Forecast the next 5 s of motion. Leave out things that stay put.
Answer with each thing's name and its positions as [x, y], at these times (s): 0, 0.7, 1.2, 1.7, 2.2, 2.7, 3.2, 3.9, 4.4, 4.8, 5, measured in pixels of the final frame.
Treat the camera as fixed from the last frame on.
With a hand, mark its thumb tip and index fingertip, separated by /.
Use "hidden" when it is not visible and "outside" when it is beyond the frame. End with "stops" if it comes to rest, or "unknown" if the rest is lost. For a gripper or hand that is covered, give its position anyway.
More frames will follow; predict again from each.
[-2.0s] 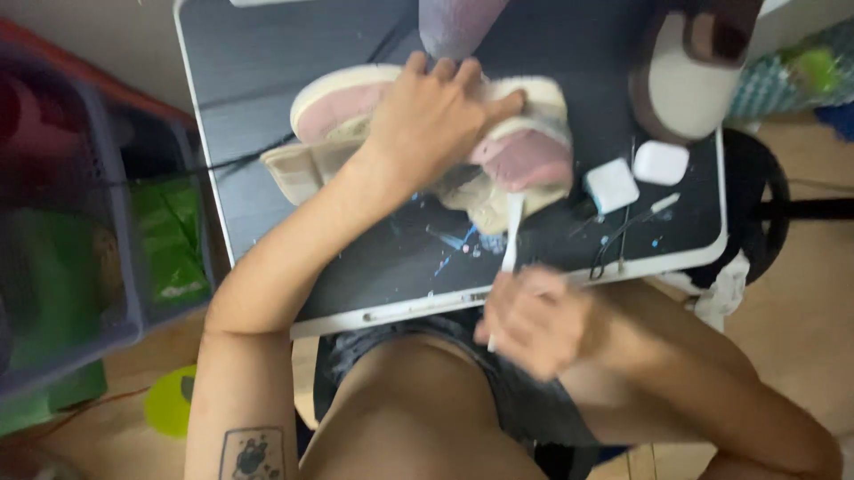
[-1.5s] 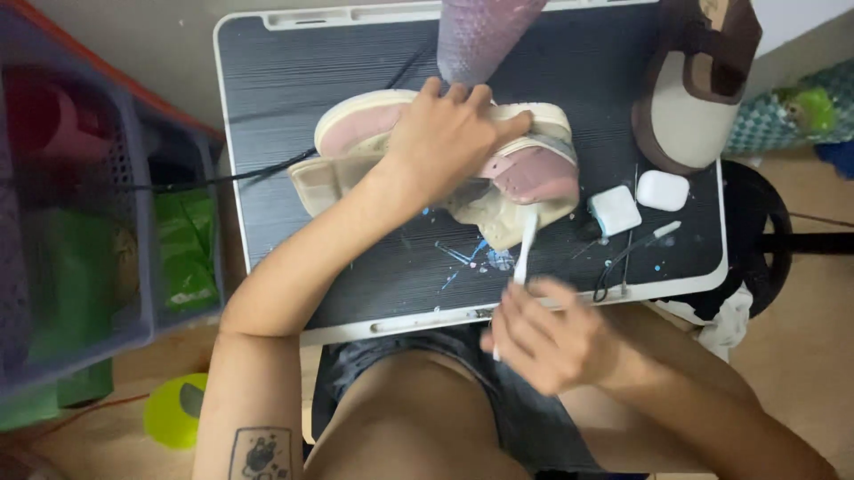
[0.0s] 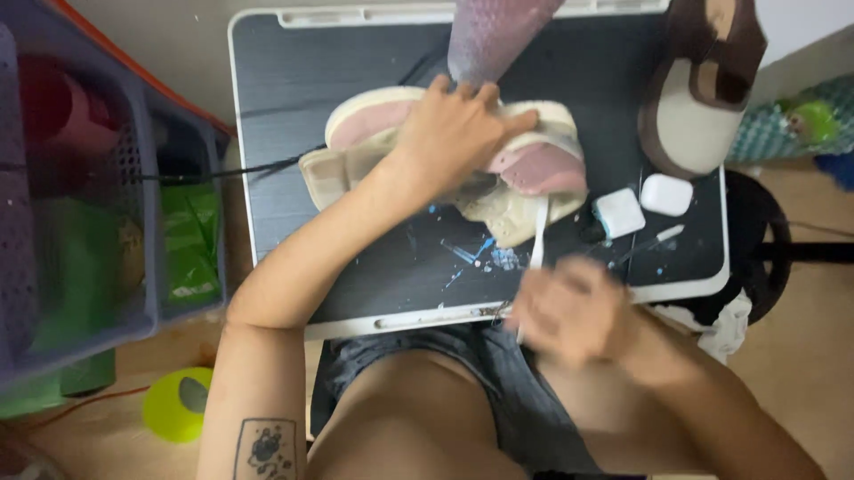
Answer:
white toothbrush: [535, 261] [510, 264] [520, 233] [520, 236] [509, 234] [516, 232] [506, 232] [487, 272] [531, 240] [514, 266] [521, 267]
left hand: [494, 123]/[517, 108] [492, 123]/[521, 102] [493, 123]/[514, 99] [497, 124]/[518, 98] [495, 122]/[513, 96] [497, 122]/[515, 93] [496, 118]/[514, 89] [495, 118]/[511, 93] stops
right hand: [508, 304]/[521, 297] [496, 300]/[498, 297] [499, 276]/[502, 270] [493, 279]/[494, 277] [491, 292]/[486, 279] [492, 291]/[490, 278] [488, 291]/[484, 279] [478, 311]/[480, 306] [501, 284]/[510, 276] [486, 296]/[500, 291] [502, 288]/[506, 297]

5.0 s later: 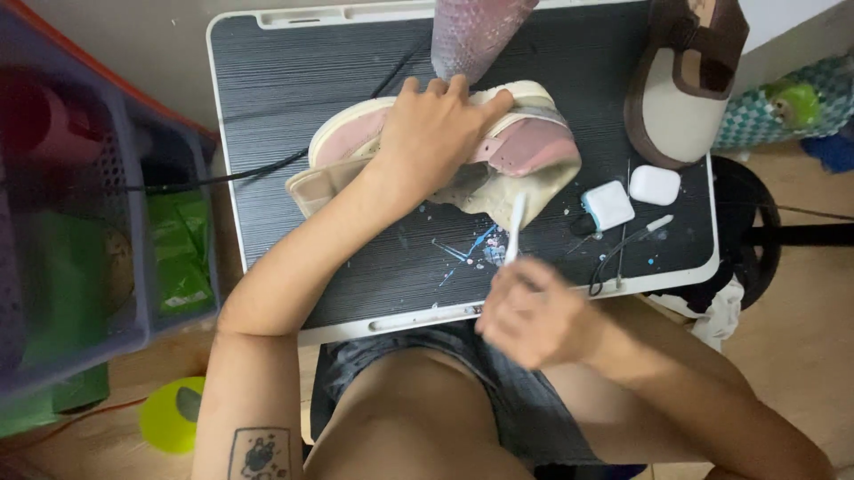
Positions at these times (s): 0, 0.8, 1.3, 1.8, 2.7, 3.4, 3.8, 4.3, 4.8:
pink and cream sneaker: [444, 153] [444, 163] [447, 165] [447, 168] [451, 179] stops
white toothbrush: [510, 263] [586, 229] [606, 210] [622, 204] [588, 220] [585, 228] [576, 212] [566, 230] [548, 230]
left hand: [473, 117]/[492, 91] [470, 126]/[486, 104] [476, 127]/[488, 109] [477, 131]/[489, 111] [475, 143]/[507, 123] [475, 145]/[509, 121] [479, 143]/[511, 121] stops
right hand: [491, 284]/[496, 293] [608, 243]/[598, 246] [653, 212]/[636, 217] [669, 208]/[655, 210] [605, 229]/[584, 229] [572, 219]/[581, 230] [569, 239]/[571, 232] [552, 230]/[550, 231] [555, 243]/[545, 242]

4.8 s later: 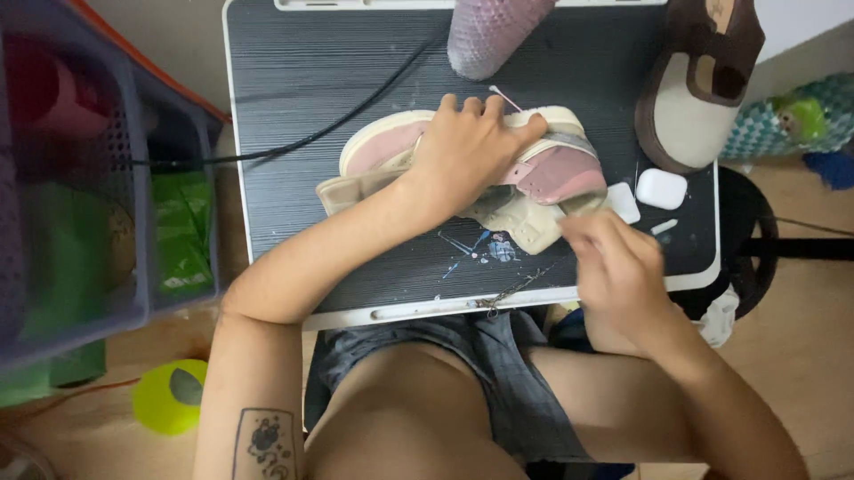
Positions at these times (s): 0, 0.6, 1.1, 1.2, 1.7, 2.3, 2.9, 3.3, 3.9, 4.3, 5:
white toothbrush: [566, 223] [561, 216] [566, 243] [563, 223] [564, 232] [557, 244] [554, 274] [632, 282] [652, 232] [630, 221] [593, 227]
left hand: [503, 134]/[532, 121] [510, 136]/[526, 114] [495, 135]/[532, 117] [496, 134]/[531, 117] [482, 151]/[530, 118] [503, 141]/[520, 115] [498, 137]/[515, 111] [500, 136]/[514, 113] [498, 142]/[516, 118] stops
right hand: [573, 236]/[562, 235] [573, 242]/[561, 232] [596, 253]/[572, 251] [588, 242]/[565, 235] [589, 248]/[568, 244] [600, 261]/[575, 254] [574, 281]/[563, 281] [704, 291]/[671, 281] [720, 206]/[701, 206] [698, 189]/[681, 188] [664, 192]/[646, 193]

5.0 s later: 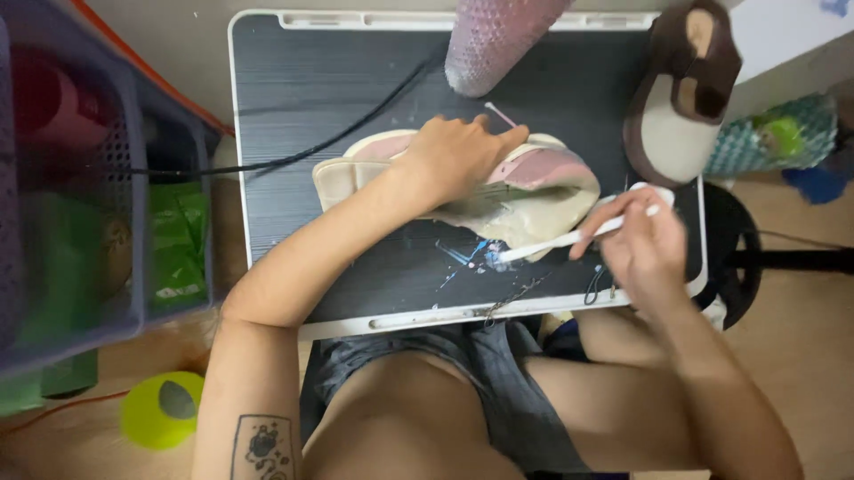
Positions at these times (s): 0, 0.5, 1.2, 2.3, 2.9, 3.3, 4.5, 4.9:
white toothbrush: [580, 236] [596, 225] [597, 230] [588, 236] [591, 228] [607, 228] [598, 239] [606, 242]
left hand: [489, 157]/[508, 134] [486, 164]/[511, 138] [465, 182]/[511, 148] stops
right hand: [645, 202]/[629, 203] [660, 195]/[644, 198] [670, 195]/[649, 195] [653, 192]/[634, 196] [646, 192]/[629, 192] [671, 204]/[646, 204] [658, 219]/[643, 212] [662, 223]/[651, 215]

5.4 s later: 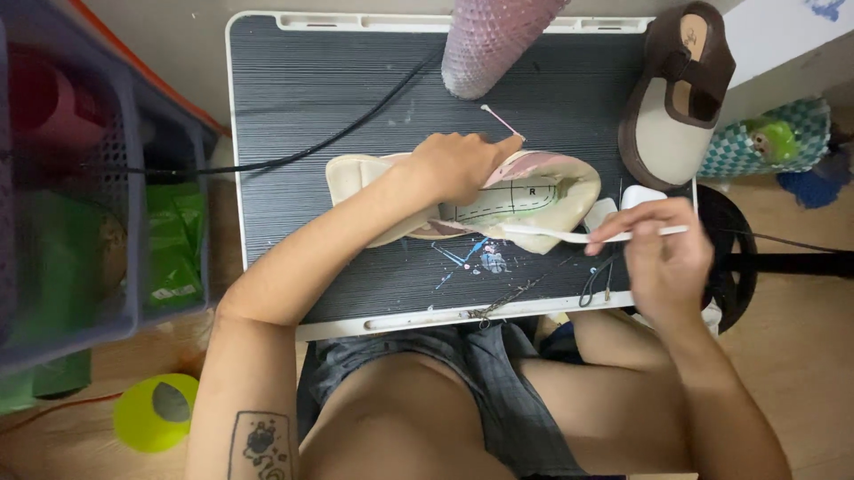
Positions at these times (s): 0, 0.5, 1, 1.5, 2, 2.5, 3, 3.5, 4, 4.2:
white toothbrush: [595, 239] [604, 231] [566, 235] [609, 227] [575, 224] [545, 232] [597, 221] [573, 227] [563, 252] [599, 259]
left hand: [468, 180]/[509, 151] [469, 180]/[506, 152] [470, 180]/[503, 153] [466, 185]/[485, 171] [467, 182]/[497, 160] [462, 185]/[495, 160] [463, 182]/[493, 162] [467, 185]/[505, 157] [498, 161]/[509, 141] [499, 159]/[512, 136]
right hand: [649, 216]/[647, 212] [645, 213]/[643, 210] [615, 212]/[610, 209] [648, 205]/[635, 204] [627, 206]/[590, 213] [611, 212]/[572, 219] [656, 199]/[620, 204] [630, 219]/[596, 224] [588, 260]/[570, 259] [641, 270]/[625, 268]

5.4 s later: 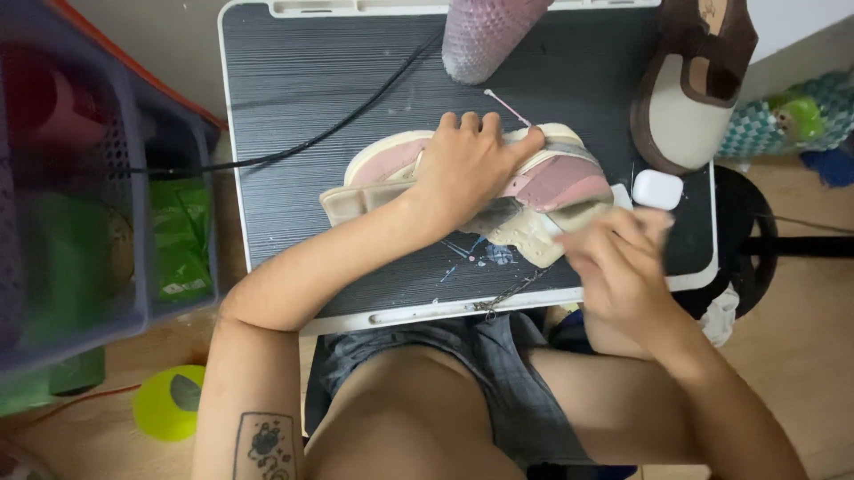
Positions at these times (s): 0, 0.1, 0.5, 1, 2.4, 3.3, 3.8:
pink and cream sneaker: [475, 188] [474, 187] [472, 184] [470, 177] [470, 158] stops
white toothbrush: [563, 241] [564, 232] [567, 274] [538, 252] [530, 251] [535, 244] [538, 240]
left hand: [496, 150]/[530, 131] [498, 148]/[531, 131] [501, 144]/[528, 129] [504, 129]/[526, 112] [498, 126]/[514, 92] [500, 118]/[518, 100] [501, 116]/[519, 100]
right hand: [574, 256]/[567, 247] [571, 259]/[567, 252] [571, 296]/[573, 292] [510, 285]/[542, 275] [507, 276]/[524, 267] [526, 248]/[546, 243] [508, 275]/[525, 260]

